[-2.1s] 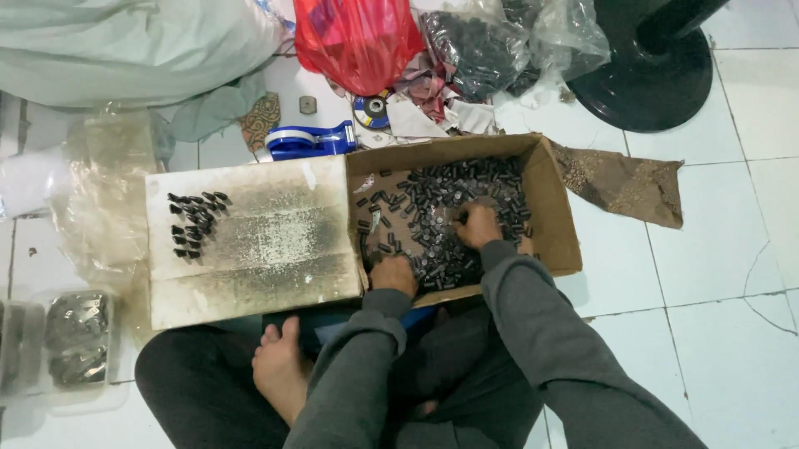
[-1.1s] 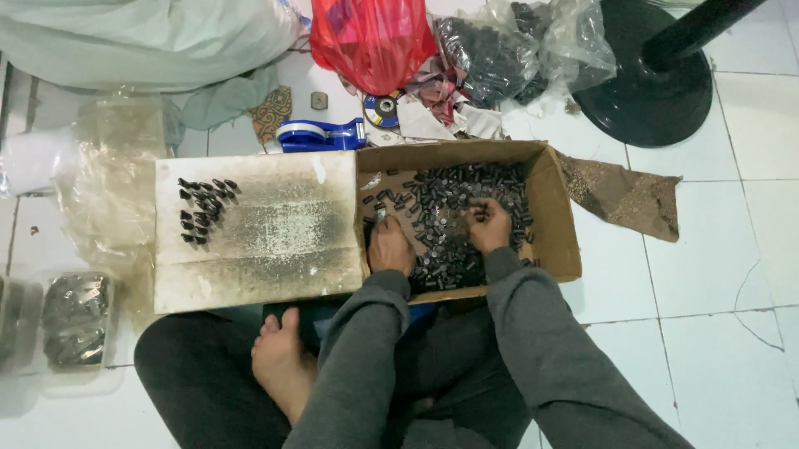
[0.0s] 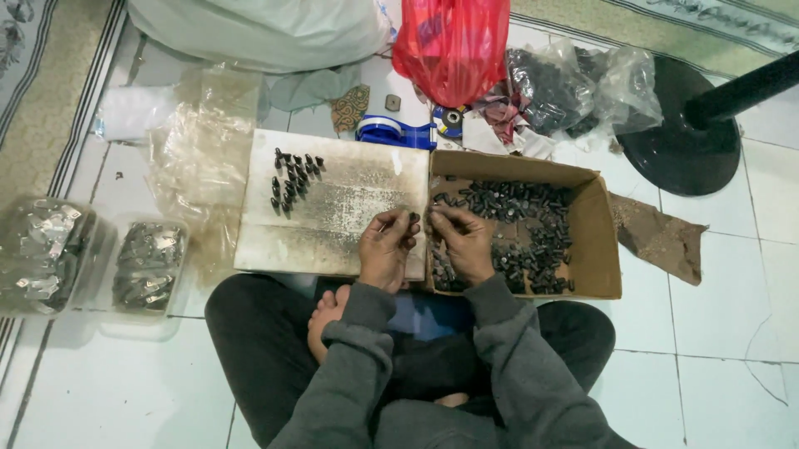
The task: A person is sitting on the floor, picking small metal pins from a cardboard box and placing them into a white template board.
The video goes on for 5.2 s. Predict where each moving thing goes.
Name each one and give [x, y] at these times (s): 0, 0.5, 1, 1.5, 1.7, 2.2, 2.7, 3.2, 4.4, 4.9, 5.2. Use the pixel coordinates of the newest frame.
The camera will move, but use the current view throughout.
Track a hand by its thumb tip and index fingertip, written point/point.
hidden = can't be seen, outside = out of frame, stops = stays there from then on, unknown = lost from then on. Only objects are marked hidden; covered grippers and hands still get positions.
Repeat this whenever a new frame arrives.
small dark metal pin: [431, 212] [414, 215] [410, 219] [411, 225] [411, 225] [414, 228] [376, 219] [316, 207] [310, 197] hidden hidden
left hand: [404, 215]/[398, 216] [404, 223]/[397, 215] [404, 227]/[396, 220] [407, 231]/[399, 225] [408, 232]/[399, 225] [409, 236]/[403, 228] [374, 224]/[366, 219] [319, 229]/[326, 226] [344, 225]/[332, 215] [369, 246]/[356, 241] [460, 268]/[459, 264]
right hand: [434, 217]/[435, 211] [422, 213]/[422, 206] [419, 219]/[422, 213] [421, 230]/[416, 223] [419, 231]/[416, 224] [419, 236]/[417, 225] [381, 224]/[382, 219] [331, 222]/[335, 222] [329, 225]/[340, 220] [358, 241]/[371, 238] [477, 248]/[481, 239]

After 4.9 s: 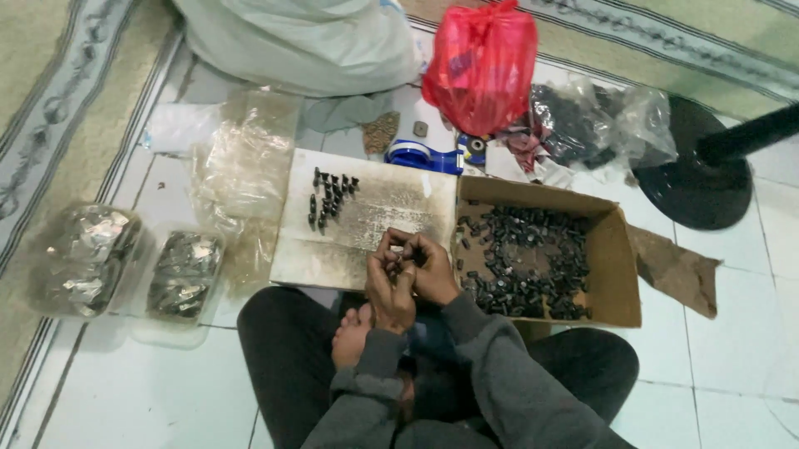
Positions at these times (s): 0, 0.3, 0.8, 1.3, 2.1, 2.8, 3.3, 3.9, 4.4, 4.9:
small dark metal pin: hidden hidden hidden [537, 262] [537, 267] [510, 268] [482, 268] [480, 272] [490, 270] [492, 271]
left hand: [407, 268]/[395, 262] [494, 298]/[493, 295] [475, 302]/[466, 285] [487, 304]/[479, 306] [480, 285]/[479, 272] [460, 262]/[462, 246] [477, 274]/[476, 265] [477, 275]/[475, 271] [489, 276]/[487, 268] [491, 275]/[490, 265]
right hand: [397, 262]/[410, 261] [508, 282]/[512, 273] [540, 272]/[541, 267] [537, 265]/[536, 260] [539, 269]/[535, 266] [511, 271]/[514, 262] [488, 272]/[494, 266] [483, 279]/[485, 274] [498, 277]/[495, 265] [496, 277]/[496, 268]

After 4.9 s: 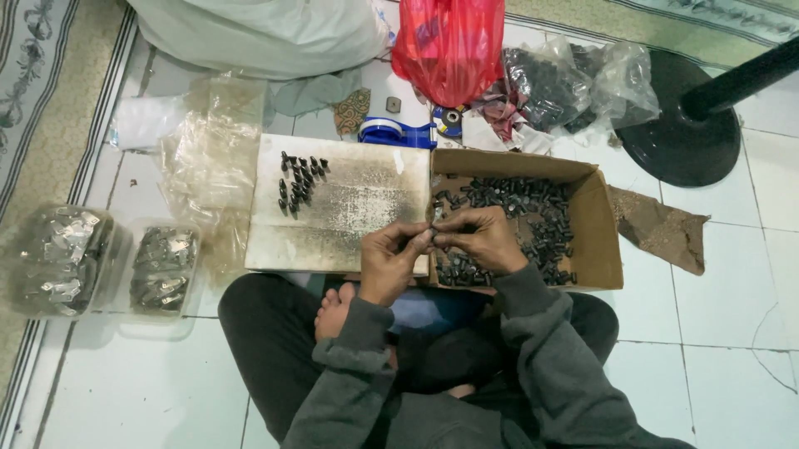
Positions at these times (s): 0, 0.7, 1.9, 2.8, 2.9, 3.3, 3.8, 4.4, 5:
small dark metal pin: [432, 229] [357, 224] [303, 204] hidden hidden hidden hidden hidden hidden
small dark metal pin: hidden hidden hidden hidden hidden [479, 239] [479, 219] [488, 226] [458, 216]
left hand: [429, 233]/[428, 224] [350, 230]/[343, 220] [312, 229]/[305, 226] [446, 243]/[449, 240] [466, 253]/[467, 251] [450, 269]/[448, 275] [458, 268]/[451, 269] [465, 227]/[476, 223] [430, 222]/[425, 215]
right hand: [438, 235]/[438, 226] [365, 230]/[367, 222] [319, 224]/[335, 223] [487, 211]/[489, 207] [498, 222]/[500, 219] [483, 237]/[482, 233] [477, 231]/[484, 225] [488, 225]/[489, 222] [466, 219]/[469, 213]

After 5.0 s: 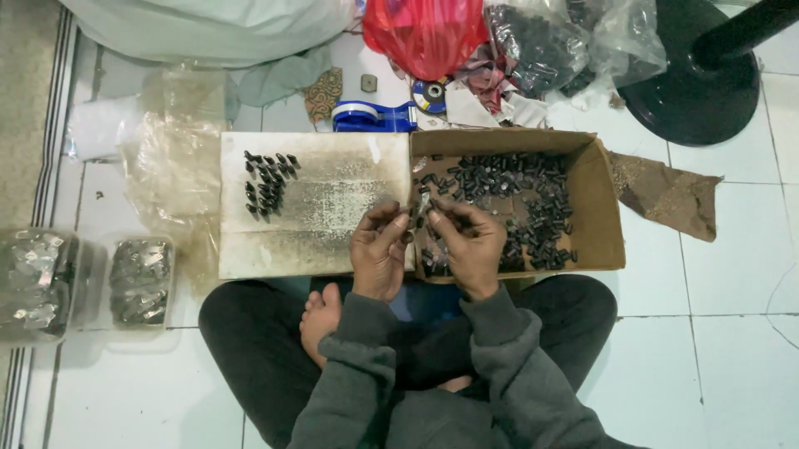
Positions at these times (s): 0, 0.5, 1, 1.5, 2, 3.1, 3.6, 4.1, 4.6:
small dark metal pin: [428, 210] [408, 217] [479, 211] [468, 228] [471, 228] [395, 227] [393, 232] [375, 227] [293, 228]
left hand: [400, 218]/[394, 210] [389, 226]/[385, 211] [450, 249]/[443, 240] [433, 211]/[430, 213] [420, 205]/[414, 199] [389, 235]/[380, 226] [386, 238]/[381, 228] [364, 233]/[356, 221] [289, 247]/[275, 237]
right hand: [436, 213]/[440, 206] [415, 217]/[421, 210] [483, 213]/[485, 210] [469, 230]/[469, 226] [473, 230]/[472, 225] [405, 232]/[406, 226] [404, 242]/[402, 233] [386, 233]/[385, 223] [309, 232]/[304, 227]

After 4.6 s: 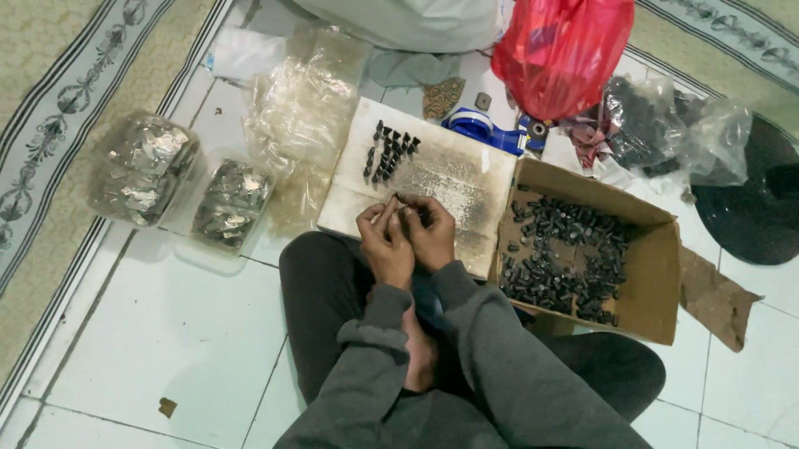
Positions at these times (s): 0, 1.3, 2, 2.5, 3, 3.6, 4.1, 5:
small dark metal pin: [398, 202] [387, 190] hidden hidden hidden hidden hidden hidden
small dark metal pin: hidden hidden hidden hidden [542, 247] [569, 258] [532, 261] [513, 251]
left hand: [391, 217]/[382, 204] [387, 213]/[379, 211] [524, 271]/[526, 268] [496, 264]/[489, 243] [501, 260]/[497, 245] [546, 261]/[543, 253] [517, 266]/[505, 254] [505, 255]/[505, 245]
right hand: [408, 211]/[406, 205] [398, 209]/[415, 216] [565, 276]/[569, 275] [522, 268]/[525, 263] [542, 250]/[540, 247] [572, 261]/[569, 256] [538, 265]/[540, 259] [518, 257]/[521, 252]

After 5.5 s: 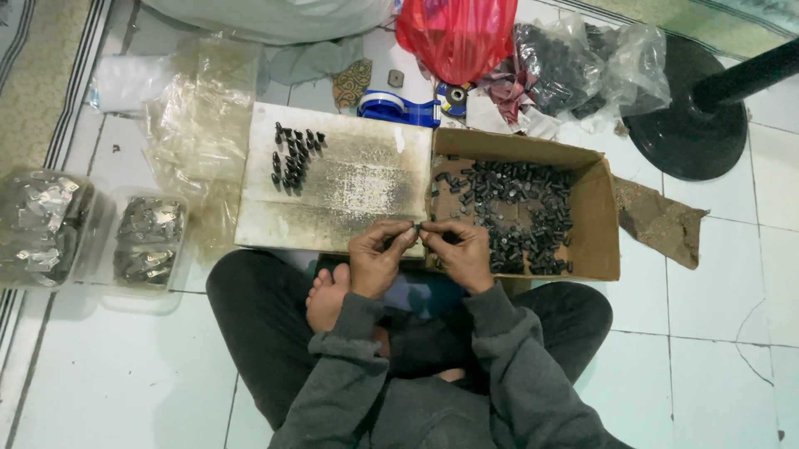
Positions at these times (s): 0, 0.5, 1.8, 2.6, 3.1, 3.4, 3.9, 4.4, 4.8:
small dark metal pin: [418, 226] [416, 223] [356, 195] [320, 165] [319, 164] hidden hidden hidden hidden
left hand: [409, 230]/[409, 223] [411, 226]/[408, 219] [356, 206]/[345, 194] [329, 193]/[318, 185] [329, 193]/[319, 188] [364, 194]/[353, 184] [460, 244]/[460, 240] [447, 248]/[442, 231] [446, 236]/[441, 230]
right hand: [424, 232]/[424, 226] [419, 231]/[421, 224] [364, 198]/[363, 194] [338, 176]/[341, 166] [337, 179]/[341, 170] [383, 175]/[390, 164] [463, 246]/[463, 239] [468, 235]/[469, 239] [480, 220]/[478, 215]

